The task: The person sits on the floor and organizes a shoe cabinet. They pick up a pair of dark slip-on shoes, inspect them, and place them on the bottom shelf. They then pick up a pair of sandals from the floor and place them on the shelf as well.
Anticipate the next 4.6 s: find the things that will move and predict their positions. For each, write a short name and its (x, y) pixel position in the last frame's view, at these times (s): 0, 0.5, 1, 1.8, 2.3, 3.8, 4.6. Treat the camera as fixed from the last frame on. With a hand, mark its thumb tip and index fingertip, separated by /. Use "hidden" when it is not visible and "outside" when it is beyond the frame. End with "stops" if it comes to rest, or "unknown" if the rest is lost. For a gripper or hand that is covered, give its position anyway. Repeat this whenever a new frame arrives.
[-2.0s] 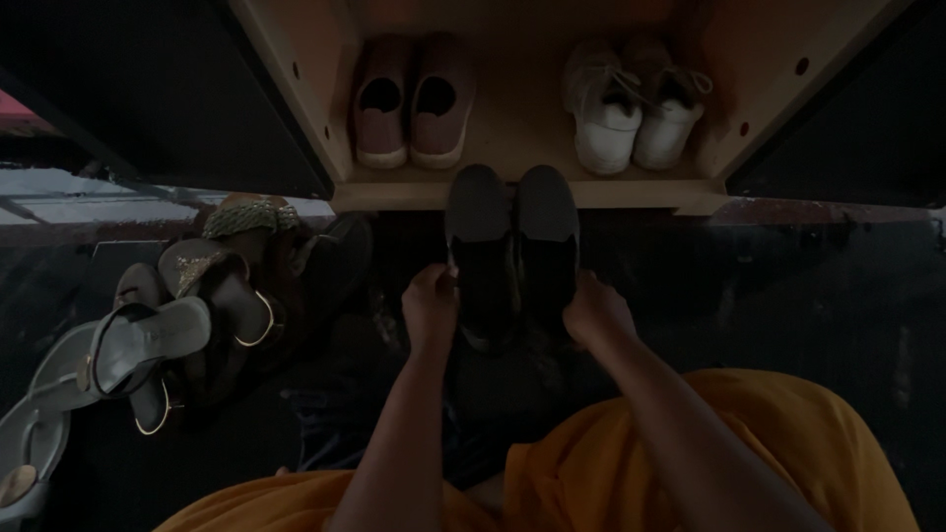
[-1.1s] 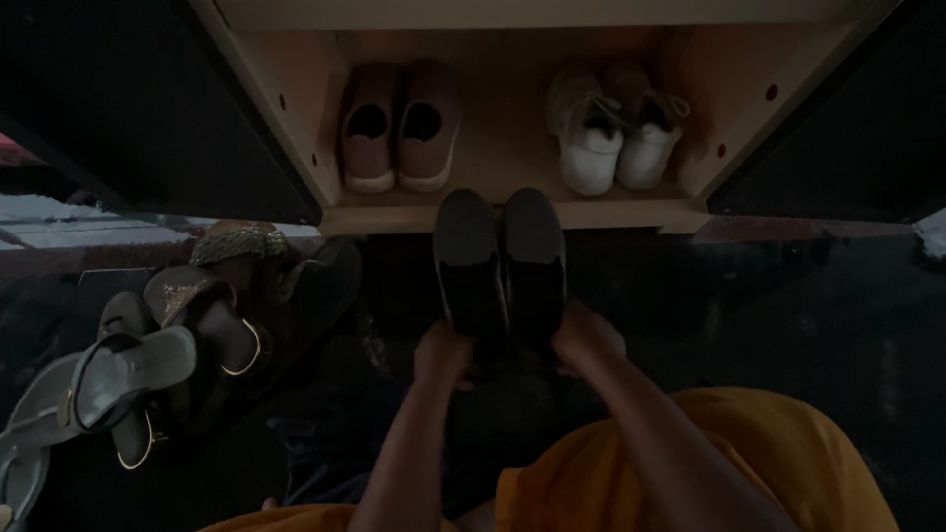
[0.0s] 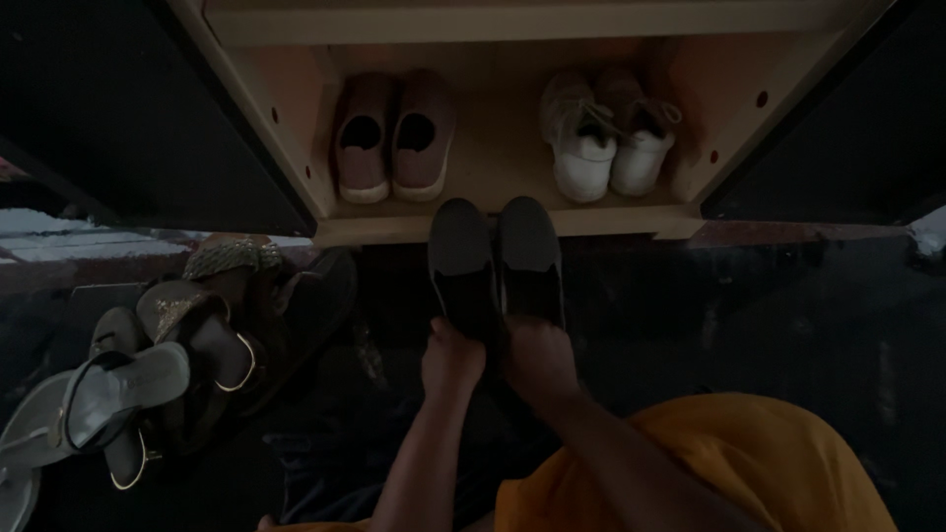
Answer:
pair of dark slip-on shoes: (497, 281) (516, 217) (491, 143) (493, 127) (482, 143) hidden hidden
grey sandal with gold disc: (15, 505) hidden hidden hidden hidden outside (30, 520)
left hand: (469, 340)/(438, 324) (464, 255)/(462, 273) (457, 235)/(440, 221) (468, 229)/(448, 226) (490, 265)/(461, 234) outside outside
right hand: (507, 343)/(514, 353) (542, 259)/(540, 259) (504, 160)/(511, 170) (467, 185)/(485, 152) (463, 184)/(491, 137) outside outside/(18, 408)

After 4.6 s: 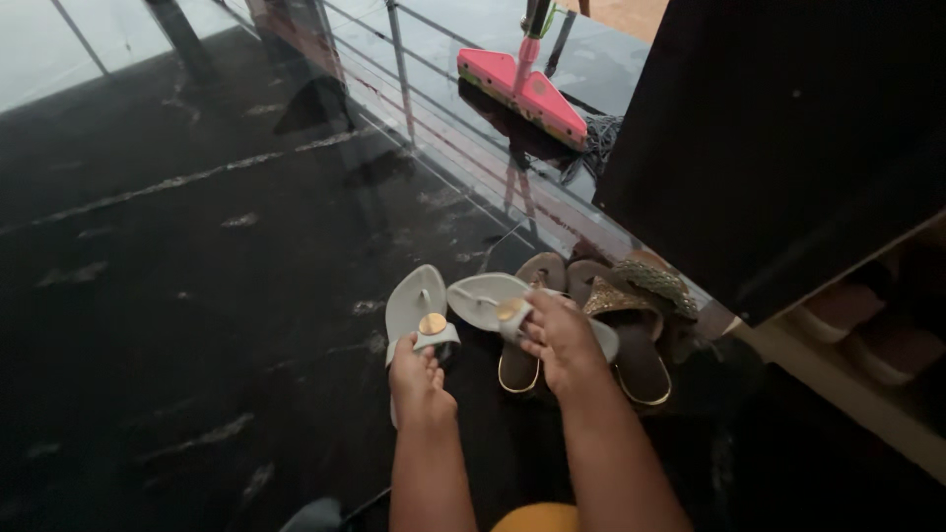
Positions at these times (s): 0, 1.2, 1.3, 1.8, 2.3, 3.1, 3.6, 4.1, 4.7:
grey sandal with gold disc: (420, 340) (384, 336) (364, 343) stops
grey sandal with gold disc: (525, 315) (459, 344) (443, 340) (451, 360) stops
brown sandal with gold glitter strap: (528, 328) (528, 328) (528, 328) (528, 328) (562, 331) (550, 331) (546, 325) (474, 322) (462, 333)
brown sandal with gold glitter strap: (624, 328) (624, 328) (624, 328) (619, 327) (617, 327) (578, 328) (582, 323) (503, 322) (511, 338)
left hand: (410, 335)/(420, 341) (383, 336)/(389, 334) (380, 333)/(387, 332) (498, 355)/(498, 370) (544, 373)/(535, 369) (518, 355)/(509, 364) (518, 356)/(514, 367) (443, 354)/(416, 353) (481, 345)/(426, 337)
right hand: (529, 291)/(526, 293) (473, 372)/(466, 342) (460, 391)/(450, 358) (607, 352)/(629, 326) (609, 368)/(658, 334) (553, 356)/(573, 352) (575, 347)/(587, 339) (519, 361)/(517, 332) (527, 365)/(528, 340)

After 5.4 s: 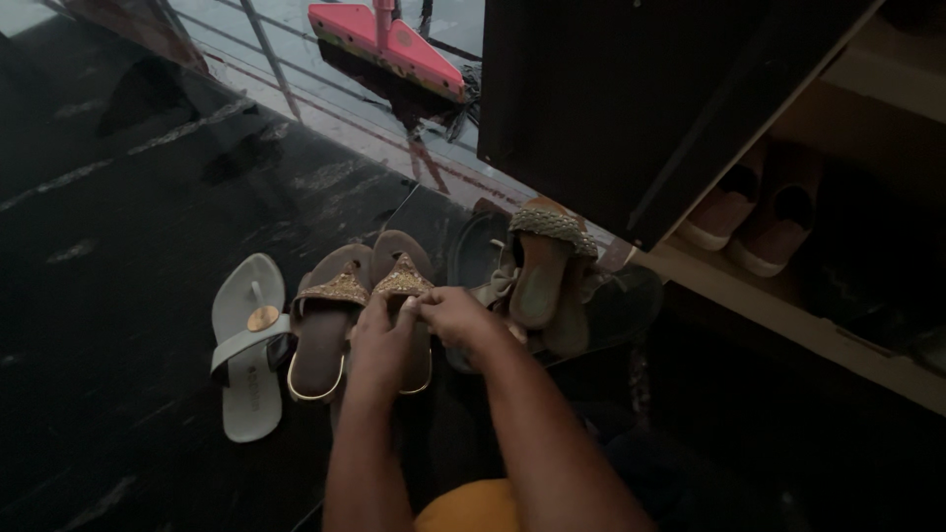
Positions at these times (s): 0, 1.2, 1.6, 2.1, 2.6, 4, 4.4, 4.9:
brown sandal with gold glitter strap: (402, 303) (407, 308) (406, 308) (405, 307) (405, 306) (419, 329) stops
woven strap slide sandal: (542, 263) (550, 264) (551, 264) (548, 259) (515, 265) (422, 251) stops
woven strap slide sandal: (569, 306) (569, 306) (570, 280) (555, 280) (519, 287) (423, 294) stops
left hand: (413, 303)/(398, 296) (427, 310)/(407, 306) (428, 310)/(411, 308) (429, 310)/(409, 309) (425, 305)/(411, 307) (426, 328)/(427, 334) (455, 333)/(449, 327) (455, 331)/(451, 327)
right hand: (411, 304)/(412, 314) (512, 301)/(590, 291) (516, 302)/(600, 288) (524, 291)/(554, 300) (511, 247)/(506, 255) (542, 299)/(561, 320) (546, 302)/(577, 339) (560, 323)/(561, 352)

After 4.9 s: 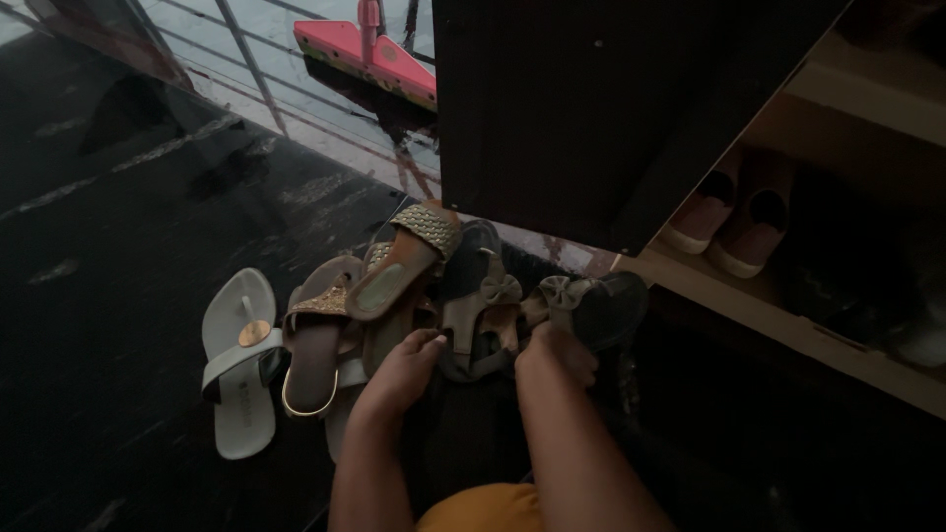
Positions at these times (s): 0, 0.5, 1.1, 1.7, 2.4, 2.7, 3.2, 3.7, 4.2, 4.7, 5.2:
woven strap slide sandal: (405, 260) (405, 260) (405, 260) (405, 260) (409, 263) (371, 287) (416, 267) (435, 263) (441, 252) (450, 242) (448, 241)
black cabinet door: (597, 115) (597, 115) (581, 129) (582, 134) (573, 129) (576, 133) (583, 123) (599, 114) stops
left hand: (441, 338)/(438, 334) (405, 318)/(402, 313) (361, 310)/(348, 307) (332, 314)/(344, 313) (389, 301)/(385, 301) (314, 302)/(329, 316) (350, 299)/(365, 294) (372, 300)/(349, 302) (370, 282)/(356, 278) (384, 284)/(383, 270) (404, 291)/(414, 290)
right hand: (546, 325)/(549, 354) (509, 300)/(520, 305) (494, 265)/(515, 246) (490, 261)/(506, 240) (484, 241)/(503, 213) (506, 243)/(517, 217) (498, 246)/(510, 221) (479, 262)/(505, 250) (477, 268)/(503, 251) (490, 268)/(500, 251) (498, 276)/(497, 264)

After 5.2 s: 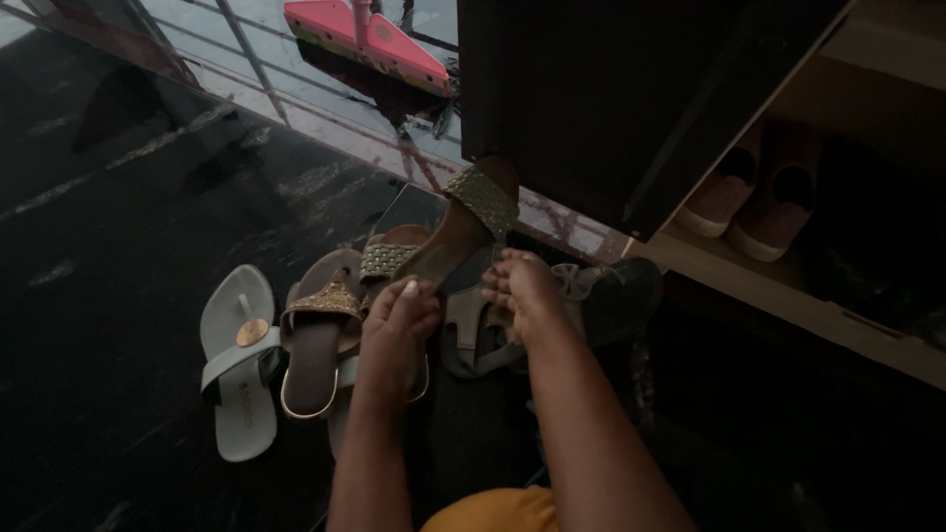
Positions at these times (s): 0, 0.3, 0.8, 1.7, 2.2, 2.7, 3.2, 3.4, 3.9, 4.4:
dark sandal with beige bow straps: (479, 307) (479, 307) (482, 306) (481, 303) (485, 304) (486, 307) (496, 307) (504, 317) (556, 295) (561, 296)
left hand: (411, 286)/(422, 284) (449, 319)/(449, 323) (461, 330)/(456, 325) (461, 342)/(455, 334) (450, 334)/(444, 340) stops
right hand: (509, 267)/(508, 255) (500, 303)/(511, 272) (498, 321)/(516, 268) (484, 301)/(518, 277) (502, 308)/(546, 287) (514, 302)/(520, 317) (525, 310)/(524, 322) (534, 303)/(530, 316) (595, 251)/(586, 264) (607, 249)/(602, 259)

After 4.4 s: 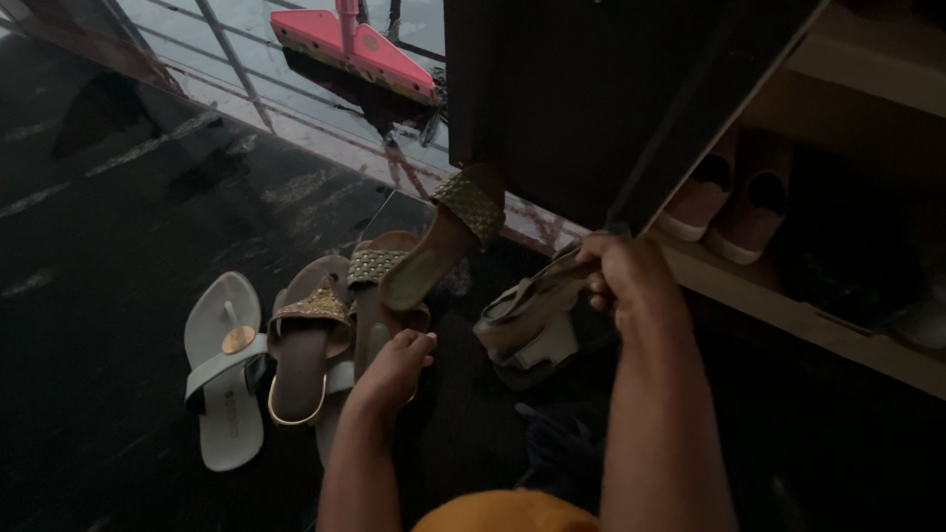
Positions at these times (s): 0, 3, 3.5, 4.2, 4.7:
dark sandal with beige bow straps: (544, 296) hidden (598, 329) (725, 393) (637, 334)
dark sandal with beige bow straps: (554, 340) (521, 306) (528, 313) (610, 363) (599, 362)
left hand: (433, 333)/(429, 341) (606, 358)/(589, 355) (591, 366)/(578, 362) (658, 421)/(640, 428) (628, 407)/(605, 409)

